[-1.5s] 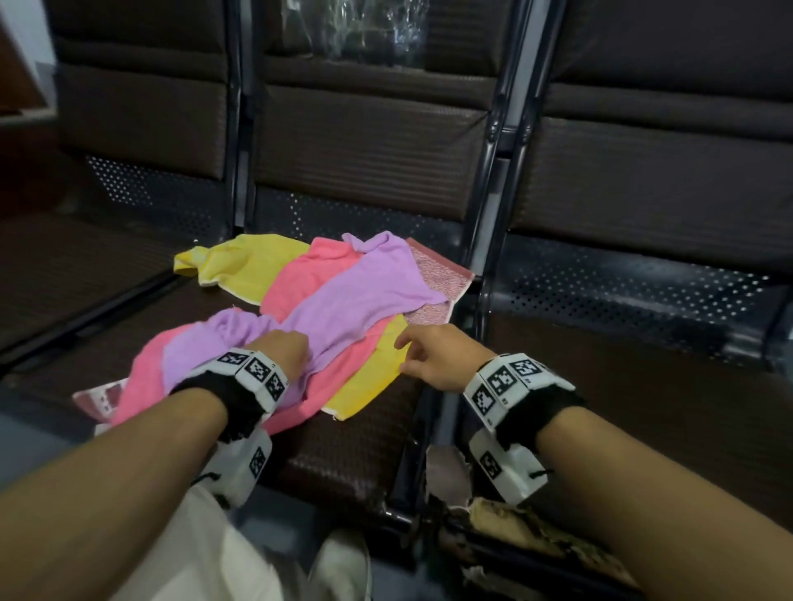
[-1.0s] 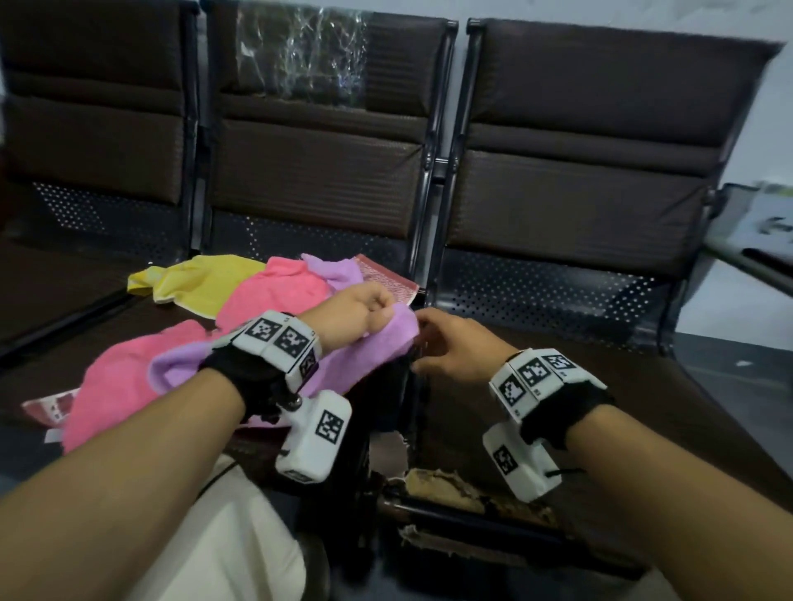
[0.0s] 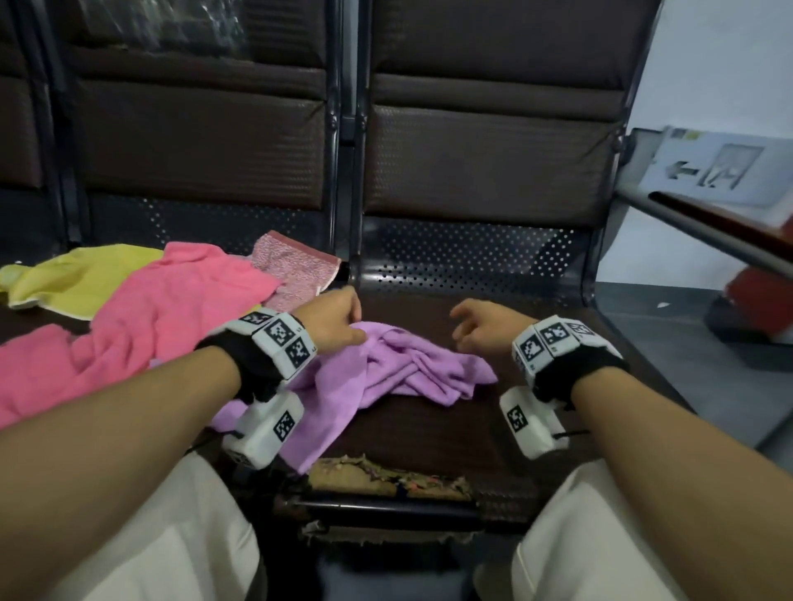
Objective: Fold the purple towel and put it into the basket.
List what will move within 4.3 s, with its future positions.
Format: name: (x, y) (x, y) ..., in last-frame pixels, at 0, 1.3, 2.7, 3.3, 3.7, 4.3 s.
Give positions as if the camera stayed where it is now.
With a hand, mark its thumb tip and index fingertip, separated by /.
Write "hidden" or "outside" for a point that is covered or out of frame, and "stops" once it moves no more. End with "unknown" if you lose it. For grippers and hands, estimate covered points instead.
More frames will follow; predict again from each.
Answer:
purple towel: (365, 378) (395, 372) (402, 331) (399, 356) (390, 353) (403, 355)
left hand: (365, 335)/(357, 324) (403, 350)/(366, 372) (385, 256)/(383, 254) (348, 236)/(357, 255) (354, 250)/(361, 262) (401, 272)/(405, 272)
right hand: (460, 349)/(450, 319) (456, 378)/(468, 366) (454, 229)/(442, 247) (448, 292)/(441, 273) (420, 241)/(417, 248) (403, 261)/(407, 268)

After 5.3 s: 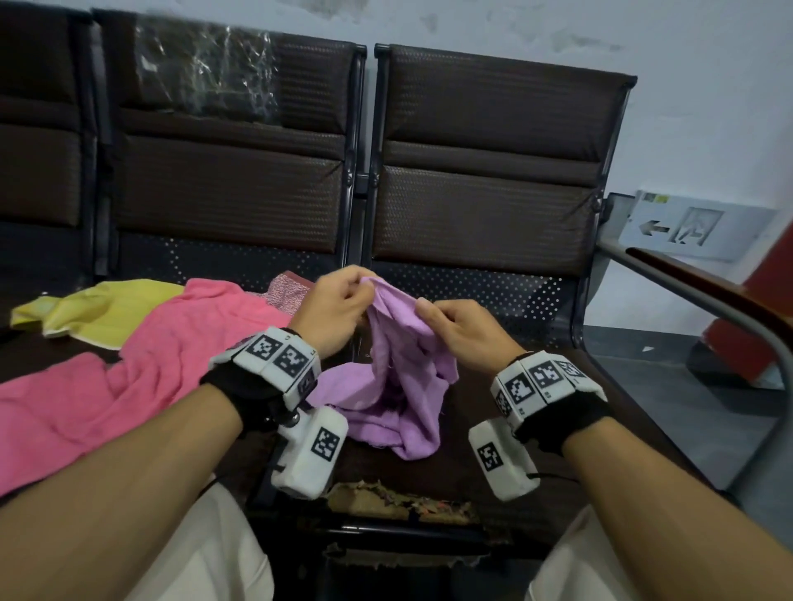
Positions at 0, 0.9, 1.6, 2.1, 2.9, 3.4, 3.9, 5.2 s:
purple towel: (396, 378) (402, 396) (430, 367) (445, 381) (424, 421) (422, 446) (430, 454) (418, 451)
left hand: (369, 280)/(385, 289) (302, 283)/(311, 293) (352, 255)/(365, 265) (292, 197)/(315, 214) (378, 283)/(392, 277) (421, 324)/(429, 317) (436, 324)/(447, 323) (425, 324)/(423, 322)
right hand: (414, 303)/(436, 340) (484, 377)/(496, 371) (549, 248)/(546, 279) (584, 199)/(589, 201) (489, 306)/(474, 298) (439, 331)/(447, 332) (435, 327)/(447, 336) (475, 359)/(470, 340)

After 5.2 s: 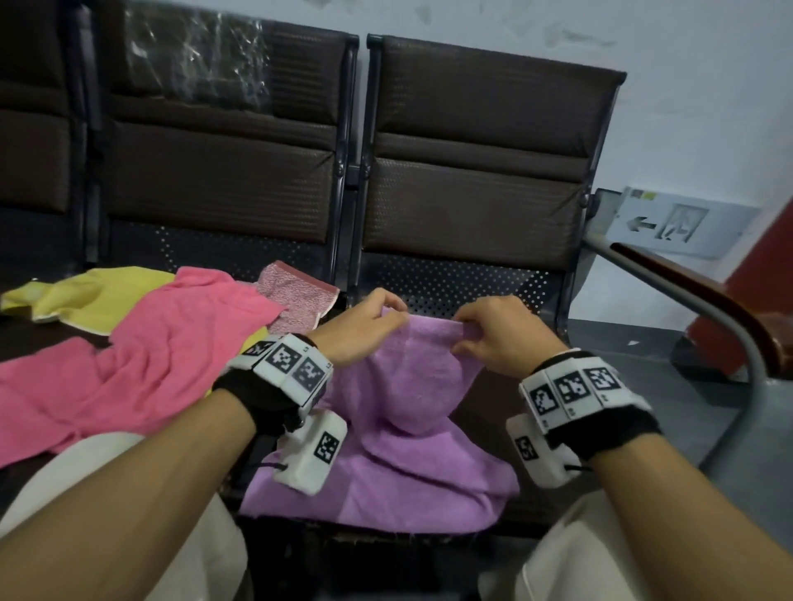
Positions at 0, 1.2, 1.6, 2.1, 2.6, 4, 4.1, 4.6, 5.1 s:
purple towel: (396, 434) (426, 216) (419, 435) (413, 408) (406, 417) (408, 420) (405, 416) (408, 408) (392, 432)
left hand: (406, 312)/(404, 311) (382, 141)/(382, 150) (375, 394)/(381, 403) (385, 348)/(382, 345) (378, 371)/(372, 346) (383, 424)/(383, 423) (373, 411)/(374, 413) (382, 387)/(375, 392) (405, 410)/(394, 363)
right hand: (453, 346)/(450, 328) (501, 156)/(487, 167) (476, 387)/(465, 389) (462, 357)/(462, 373) (431, 422)/(438, 410) (444, 389)/(443, 382) (438, 385)/(440, 381) (443, 387)/(473, 399) (421, 379)/(438, 376)

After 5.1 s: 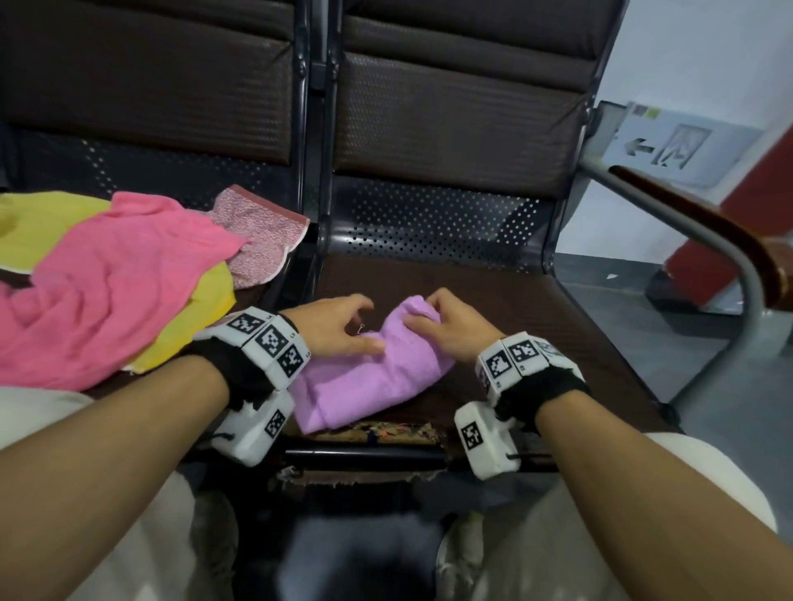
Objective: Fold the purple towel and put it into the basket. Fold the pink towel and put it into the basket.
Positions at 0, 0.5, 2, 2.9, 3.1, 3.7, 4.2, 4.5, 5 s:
purple towel: (372, 374) (510, 272) outside hidden hidden hidden hidden hidden hidden
pink towel: (105, 291) (105, 291) (105, 291) (105, 291) (105, 291) (84, 278) (209, 264) (289, 288) (359, 307)
left hand: (386, 351)/(373, 301) (464, 303)/(457, 299) outside (309, 268)/(320, 272) (169, 284)/(179, 280) (138, 306)/(128, 312) (176, 235)/(181, 231) (221, 265)/(205, 274) (342, 220)/(346, 239)
right hand: (403, 317)/(422, 314) (578, 181)/(586, 157) outside (364, 244)/(364, 247) (234, 274)/(241, 272) (174, 328)/(160, 305) (254, 218)/(256, 223) (385, 139)/(364, 159) (438, 190)/(430, 180)

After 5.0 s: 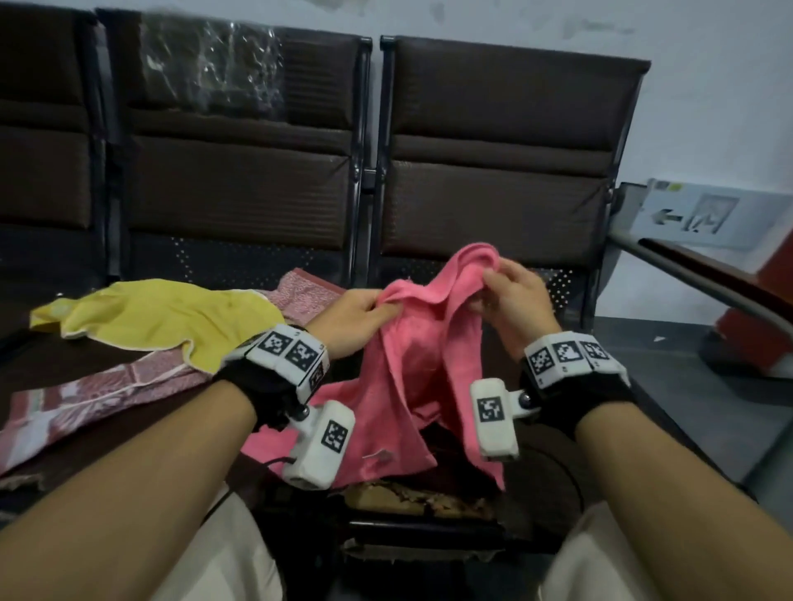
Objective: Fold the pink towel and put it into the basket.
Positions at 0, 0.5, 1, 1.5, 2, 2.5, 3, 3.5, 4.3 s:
pink towel: (409, 378) (413, 407) (424, 401) (410, 404) (395, 381) (405, 385) (407, 389) (401, 390) (380, 398)
left hand: (399, 305)/(401, 320) (402, 365)/(407, 337) (426, 426)/(422, 419) (409, 364)/(393, 364) (370, 331)/(388, 308) (402, 328)/(408, 309) (406, 342)/(408, 320) (405, 343)/(413, 326) (310, 297)/(324, 297)
right hand: (480, 276)/(473, 269) (450, 415)/(464, 416) (477, 434)/(467, 420) (459, 335)/(428, 330) (435, 307)/(438, 306) (404, 328)/(414, 336) (403, 324)/(425, 341) (399, 328)/(424, 346) (464, 410)/(494, 404)

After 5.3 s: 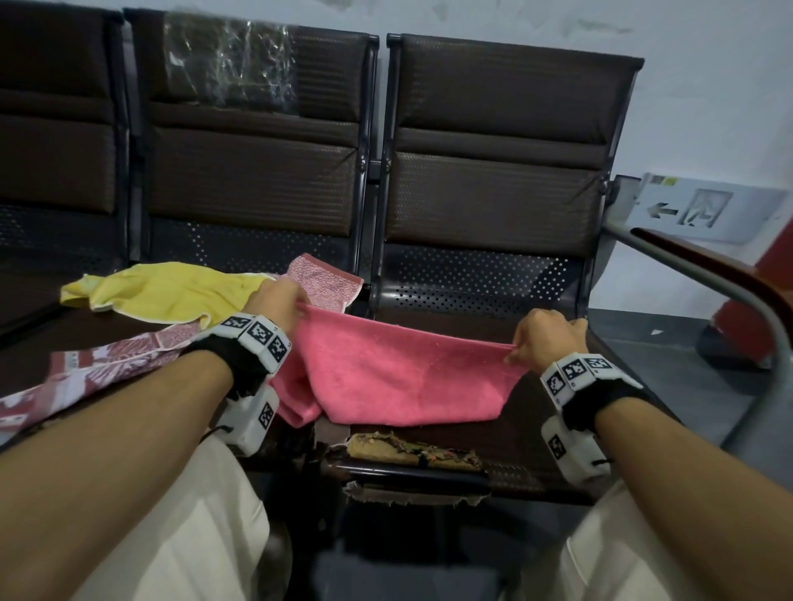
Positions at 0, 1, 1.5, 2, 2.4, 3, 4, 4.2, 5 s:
pink towel: (396, 369) (454, 270) (437, 331) (433, 345) (430, 352) (426, 355) (419, 358) (435, 360) (454, 280)
left hand: (295, 312)/(307, 308) (290, 139)/(312, 113) (347, 257)/(357, 247) (376, 260)/(381, 248) (388, 275)/(395, 271) (422, 291)/(432, 290) (418, 264)/(408, 284) (413, 304)/(417, 287) (401, 152)/(392, 161)
right hand: (504, 362)/(518, 352) (615, 121)/(612, 135) (547, 249)/(550, 257) (494, 285)/(479, 277) (452, 300)/(447, 301) (420, 300)/(424, 303) (451, 330)/(448, 316) (472, 314)/(469, 311) (503, 133)/(498, 139)

